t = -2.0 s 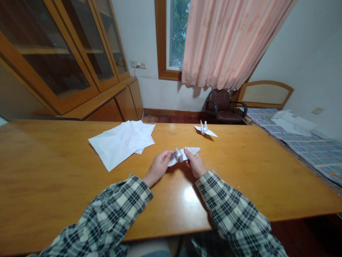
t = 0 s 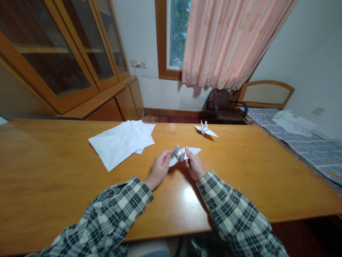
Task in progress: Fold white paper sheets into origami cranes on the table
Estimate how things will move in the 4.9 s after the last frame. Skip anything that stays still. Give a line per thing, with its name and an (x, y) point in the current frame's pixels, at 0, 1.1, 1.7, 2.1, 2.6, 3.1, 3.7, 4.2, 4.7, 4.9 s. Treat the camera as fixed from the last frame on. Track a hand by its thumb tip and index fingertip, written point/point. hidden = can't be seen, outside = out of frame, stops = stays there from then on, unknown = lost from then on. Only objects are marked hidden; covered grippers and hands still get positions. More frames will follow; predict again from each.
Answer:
left hand: (171, 153)/(173, 160) (173, 153)/(176, 159) (171, 153)/(174, 159) (171, 153)/(173, 160) (174, 156)/(176, 149) (174, 157)/(176, 157) (170, 152)/(170, 154) (169, 152)/(169, 153) (176, 157)/(174, 155) (176, 156)/(174, 156)
right hand: (186, 148)/(188, 160) (185, 148)/(187, 158) (186, 148)/(187, 158) (187, 148)/(187, 159) (183, 151)/(184, 158) (187, 147)/(186, 155) (184, 152)/(184, 155) (184, 151)/(184, 152) (182, 153)/(182, 154) (182, 153)/(182, 155)

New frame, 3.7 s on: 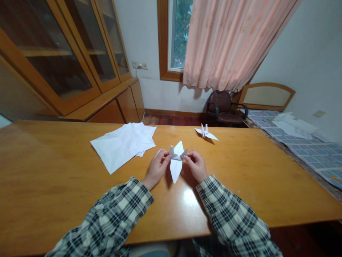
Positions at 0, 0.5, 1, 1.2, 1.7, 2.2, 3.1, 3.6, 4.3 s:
white origami crane: (177, 159) (178, 159) (178, 160) (177, 160) (173, 157) (176, 160) (183, 157) (183, 155) (183, 159)
left hand: (170, 156)/(171, 157) (170, 155)/(170, 156) (177, 160)/(175, 158) (176, 160)/(174, 159) (170, 155)/(169, 155) (174, 159)/(173, 160) (177, 161)/(177, 164) (173, 156)/(175, 161) (174, 158)/(173, 166)
right hand: (184, 156)/(184, 158) (185, 155)/(185, 156) (182, 157)/(182, 158) (183, 157)/(183, 158) (185, 157)/(185, 160) (186, 157)/(184, 159) (188, 153)/(187, 157) stops

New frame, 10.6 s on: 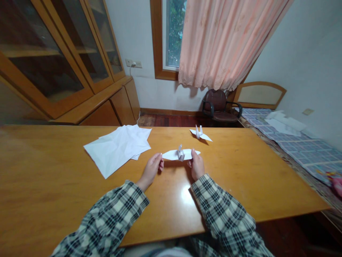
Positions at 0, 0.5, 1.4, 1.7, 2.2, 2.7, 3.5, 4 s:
white origami crane: (181, 154) (180, 155) (198, 143) stops
left hand: (162, 155)/(163, 162) (161, 153)/(162, 159) (157, 152)/(158, 161) (158, 152)/(157, 160) (158, 152)/(158, 161) (154, 152)/(154, 153) (139, 153)/(136, 146) (137, 151)/(134, 146)
right hand: (193, 149)/(191, 157) (191, 150)/(191, 156) (211, 144)/(207, 148) (211, 144)/(210, 147) (209, 145)/(210, 145) (219, 145)/(220, 147) (216, 146)/(217, 147) (215, 146)/(217, 146)

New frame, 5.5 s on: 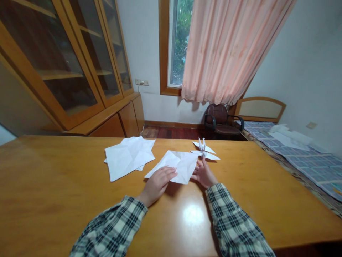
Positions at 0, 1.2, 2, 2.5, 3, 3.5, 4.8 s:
creased white paper sheet: (175, 167) (175, 170) (175, 176) (175, 176) (172, 178) (175, 164) (171, 171)
left hand: (167, 180)/(179, 175) (160, 165)/(162, 161) (159, 166)/(159, 164) (154, 164)/(156, 167) (159, 165)/(158, 159) (154, 160)/(164, 158) (171, 171)/(168, 165)
right hand: (201, 158)/(191, 159) (193, 168)/(191, 160) (193, 168)/(192, 164) (195, 168)/(195, 169) (191, 170)/(188, 162) (191, 165)/(190, 163) (181, 172)/(181, 173)

